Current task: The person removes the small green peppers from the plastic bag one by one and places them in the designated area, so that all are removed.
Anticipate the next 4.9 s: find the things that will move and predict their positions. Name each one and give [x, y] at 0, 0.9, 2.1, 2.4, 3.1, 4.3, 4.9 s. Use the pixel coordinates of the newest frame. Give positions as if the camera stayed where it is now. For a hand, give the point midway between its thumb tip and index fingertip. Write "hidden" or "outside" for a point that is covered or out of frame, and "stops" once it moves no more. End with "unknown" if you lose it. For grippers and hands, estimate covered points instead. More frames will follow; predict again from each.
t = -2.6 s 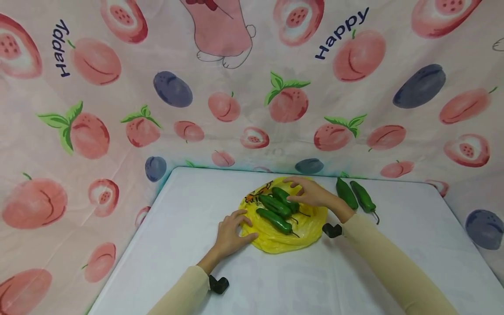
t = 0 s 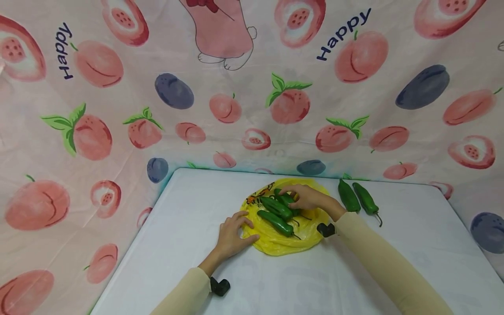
green pepper: [286, 199] [289, 199] [290, 191] [296, 190] [317, 189] [358, 189] [374, 191]
right hand: [285, 200] [288, 200] [290, 191] [295, 190] [317, 189] [358, 190] [374, 191]

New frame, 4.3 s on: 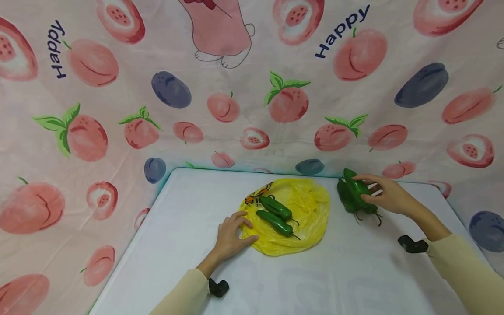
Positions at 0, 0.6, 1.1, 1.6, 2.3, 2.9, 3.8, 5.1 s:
green pepper: [357, 188] [373, 190] [381, 191] [384, 193] [383, 195] [380, 199] stops
right hand: [358, 189] [373, 190] [380, 190] [382, 190] [381, 193] [378, 195] stops

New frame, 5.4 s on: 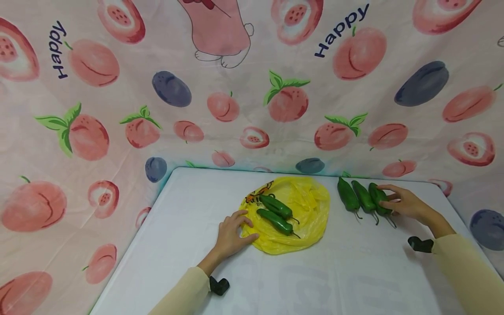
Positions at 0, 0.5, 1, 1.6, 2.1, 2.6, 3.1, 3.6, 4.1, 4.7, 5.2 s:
right hand: [378, 195] [379, 196] [380, 196] [379, 191] [373, 185] [361, 180] [345, 177] [328, 177] [313, 179] [297, 184] [287, 189]

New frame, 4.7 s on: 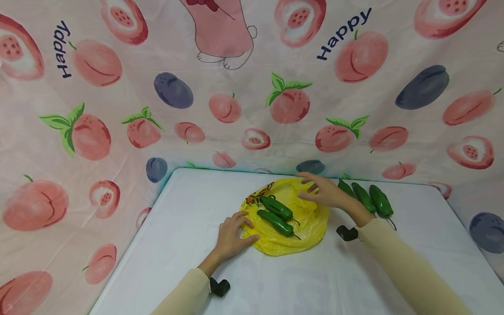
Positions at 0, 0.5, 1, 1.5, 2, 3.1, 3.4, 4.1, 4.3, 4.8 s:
green pepper: [276, 208] [276, 208] [276, 208] [276, 208] [276, 208] [275, 206] [275, 206] [281, 203] [284, 202] [291, 203]
right hand: [298, 186] [288, 191] [280, 195] [276, 200] [274, 204] [275, 207] [276, 207] [280, 205] [282, 205] [290, 207]

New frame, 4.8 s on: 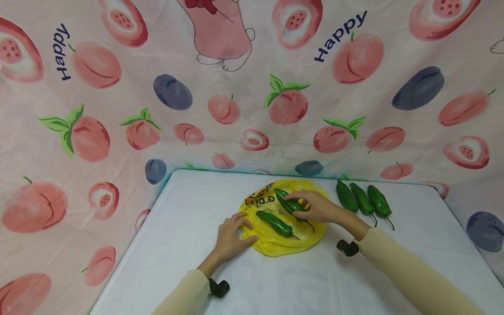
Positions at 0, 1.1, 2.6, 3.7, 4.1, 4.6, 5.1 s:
green pepper: [290, 204] [318, 218] [350, 237] stops
right hand: [289, 207] [318, 222] [347, 235] stops

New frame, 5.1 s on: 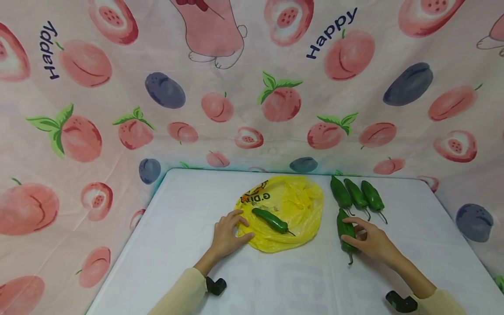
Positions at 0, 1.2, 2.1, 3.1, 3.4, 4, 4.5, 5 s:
right hand: [342, 229] [348, 227] [341, 216] [313, 208] [303, 207] [278, 207] [268, 210] [266, 216]

